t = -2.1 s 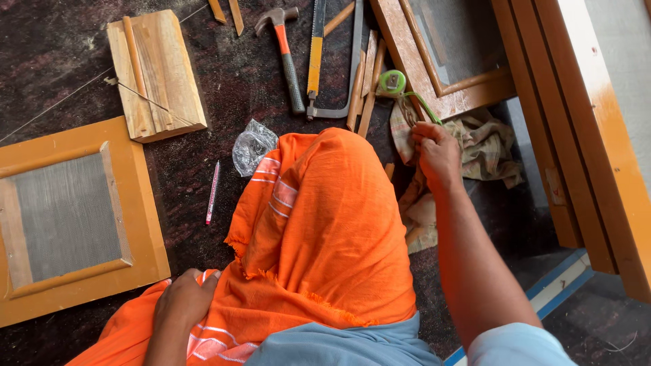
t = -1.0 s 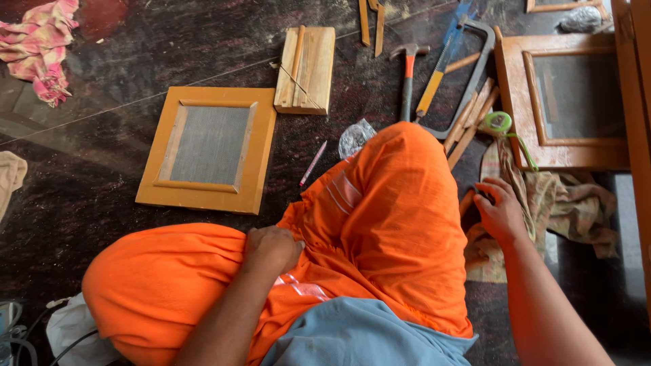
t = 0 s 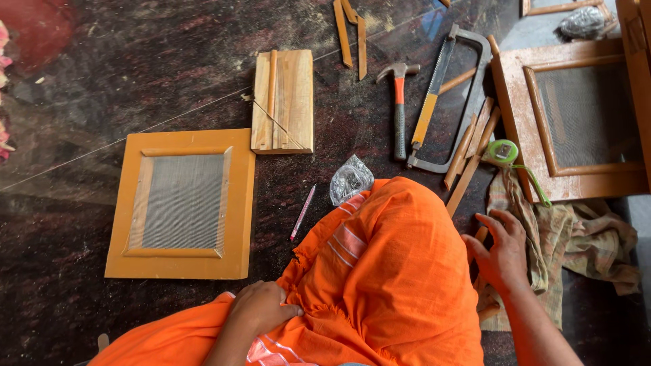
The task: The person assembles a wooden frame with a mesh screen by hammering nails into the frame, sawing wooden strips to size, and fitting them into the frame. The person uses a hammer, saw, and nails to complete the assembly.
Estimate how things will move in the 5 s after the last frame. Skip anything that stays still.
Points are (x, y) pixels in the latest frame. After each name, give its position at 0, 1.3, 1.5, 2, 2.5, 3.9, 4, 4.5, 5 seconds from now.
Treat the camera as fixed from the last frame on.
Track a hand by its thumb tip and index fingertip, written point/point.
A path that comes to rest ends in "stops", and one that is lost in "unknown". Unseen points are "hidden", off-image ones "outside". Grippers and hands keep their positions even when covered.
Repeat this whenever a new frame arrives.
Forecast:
flat thin wooden strip: (488, 312) (488, 312) (488, 312) (488, 312) (488, 312) (488, 361) (489, 364) (461, 365) (522, 251)
left hand: (299, 313)/(274, 313) (300, 309)/(271, 313) (297, 309)/(271, 311) (291, 317)/(261, 324) (287, 313)/(257, 321) (293, 314)/(261, 325) (293, 315)/(263, 324) (296, 309)/(268, 317) (303, 305)/(276, 309)
right hand: (465, 237)/(480, 215) (470, 233)/(480, 214) (461, 234)/(474, 212) (491, 236)/(491, 230) (534, 260)/(539, 257) outside/(481, 365) outside outside (507, 244)/(505, 257)

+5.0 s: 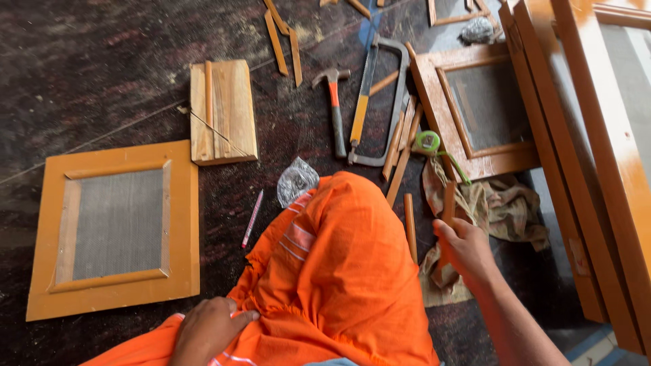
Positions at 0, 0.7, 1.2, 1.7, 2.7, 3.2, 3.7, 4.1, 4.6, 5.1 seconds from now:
short rounded wooden strip: (410, 228) (412, 219) (429, 211) (384, 184) (202, 281) (204, 294) (241, 255) (237, 249) (220, 260) (177, 287)
right hand: (435, 219)/(435, 232) (418, 251)/(421, 237) (428, 232)/(418, 225) (402, 215)/(389, 203) (256, 290)/(242, 274) (278, 279)/(265, 265) (297, 239)/(293, 239) (281, 229)/(281, 232) (283, 229)/(283, 231) (240, 274)/(238, 280)

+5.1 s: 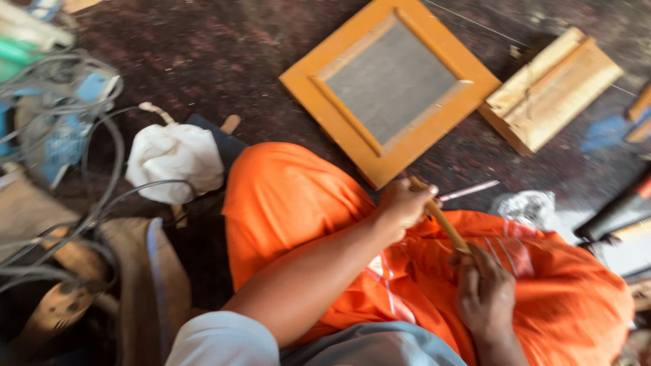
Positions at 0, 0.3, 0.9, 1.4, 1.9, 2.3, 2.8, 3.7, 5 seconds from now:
short rounded wooden strip: (441, 218) (433, 213) (431, 203) (428, 199) (428, 203) (408, 133) (409, 125) stops
left hand: (436, 188)/(434, 195) (428, 186)/(425, 189) (428, 175)/(427, 178) (431, 175)/(434, 172) (445, 183)/(445, 172) (431, 122)/(428, 113) (412, 133)/(407, 114) (412, 132)/(406, 116) (412, 135)/(403, 121)
right hand: (472, 258)/(460, 257) (461, 254)/(459, 248) (453, 250)/(452, 238) (441, 250)/(441, 247) (443, 246)/(439, 232) (442, 245)/(440, 233) (444, 240)/(442, 232) (444, 239)/(442, 231) (448, 242)/(446, 235)

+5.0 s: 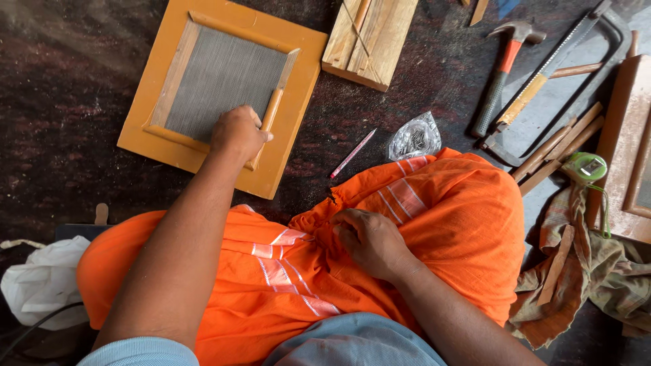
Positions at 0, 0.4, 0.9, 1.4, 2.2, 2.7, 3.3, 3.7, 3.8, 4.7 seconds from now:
short rounded wooden strip: (264, 128) (266, 131) (266, 133) (266, 132) (349, 172) (335, 172) (325, 183) (321, 141) (319, 145) (308, 153)
wooden mitre block: (370, 33) (370, 33) (370, 33) (370, 33) (370, 33) (370, 33) (370, 33) (381, 12) (380, 23) (357, 76)
left hand: (271, 136)/(256, 125) (271, 139)/(256, 129) (272, 140)/(258, 130) (273, 141)/(259, 135) (344, 179)/(338, 170) (334, 176)/(331, 173) (325, 181)/(322, 179) (325, 142)/(322, 142) (324, 142)/(320, 141) (312, 143)/(309, 145)
right hand: (338, 230)/(337, 222) (339, 227)/(338, 219) (340, 225)/(339, 216) (338, 221)/(338, 214) (384, 162)/(364, 161) (380, 141)/(379, 134) (360, 88)/(376, 70) (375, 85)/(385, 52) (381, 92)/(384, 60) (362, 33)/outside

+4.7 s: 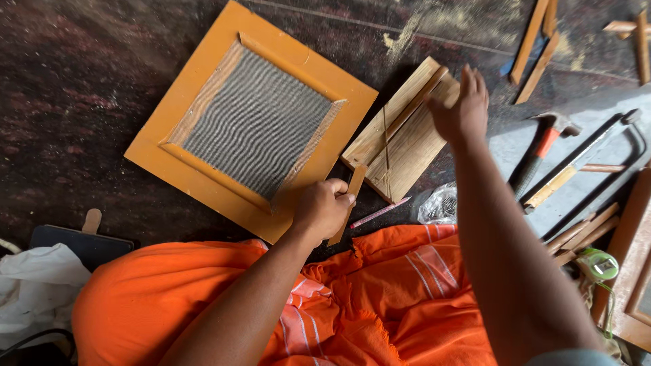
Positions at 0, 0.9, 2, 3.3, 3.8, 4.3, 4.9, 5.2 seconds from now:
short rounded wooden strip: (346, 204) (345, 205) (342, 208) (343, 216) (346, 216) (343, 223) (345, 223) (355, 229)
long mitred wooden strip: (415, 105) (425, 125) (395, 187) (459, 148) (535, 136) (499, 81) stops
wooden mitre block: (403, 130) (416, 119) stops
left hand: (353, 196)/(348, 195) (351, 196)/(346, 193) (350, 188)/(363, 177) (337, 187)/(361, 176) (343, 191)/(358, 183) (362, 208)/(359, 199) (360, 206)/(356, 196) (375, 219)/(365, 213)
right hand: (423, 94)/(470, 62) (491, 108)/(486, 108) (469, 253)/(468, 252) (491, 220)/(476, 214) (547, 222)/(504, 202) (482, 212)/(448, 208) (472, 210)/(443, 209) (438, 215)/(419, 203)

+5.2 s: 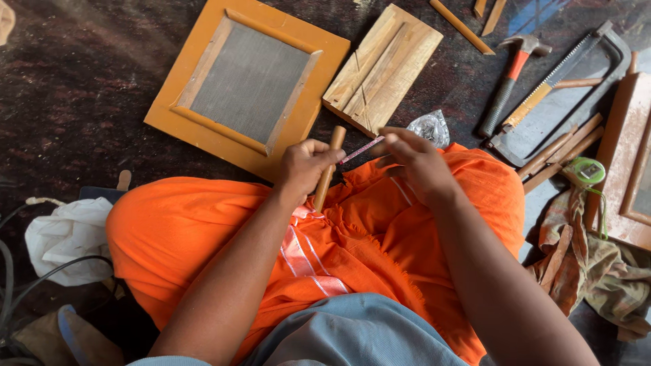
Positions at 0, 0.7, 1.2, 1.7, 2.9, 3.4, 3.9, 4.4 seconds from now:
short rounded wooden strip: (329, 169) (361, 155) (359, 149) (334, 119) (350, 100) stops
square orange frame with mesh screen: (248, 85) (249, 85) (230, 59) (237, 51) stops
left hand: (343, 156)/(337, 155) (309, 150)/(274, 113) (322, 127)/(308, 111) (343, 122)/(341, 106) (349, 110)/(358, 91) (351, 110)/(356, 94) (347, 109)/(356, 90) (381, 124)/(358, 93)
right hand: (391, 137)/(378, 134) (401, 132)/(397, 135) (405, 129)/(398, 132) (404, 126)/(398, 130) (395, 129)/(390, 137) (393, 129)/(388, 138) (390, 131)/(385, 140) (404, 122)/(398, 127)

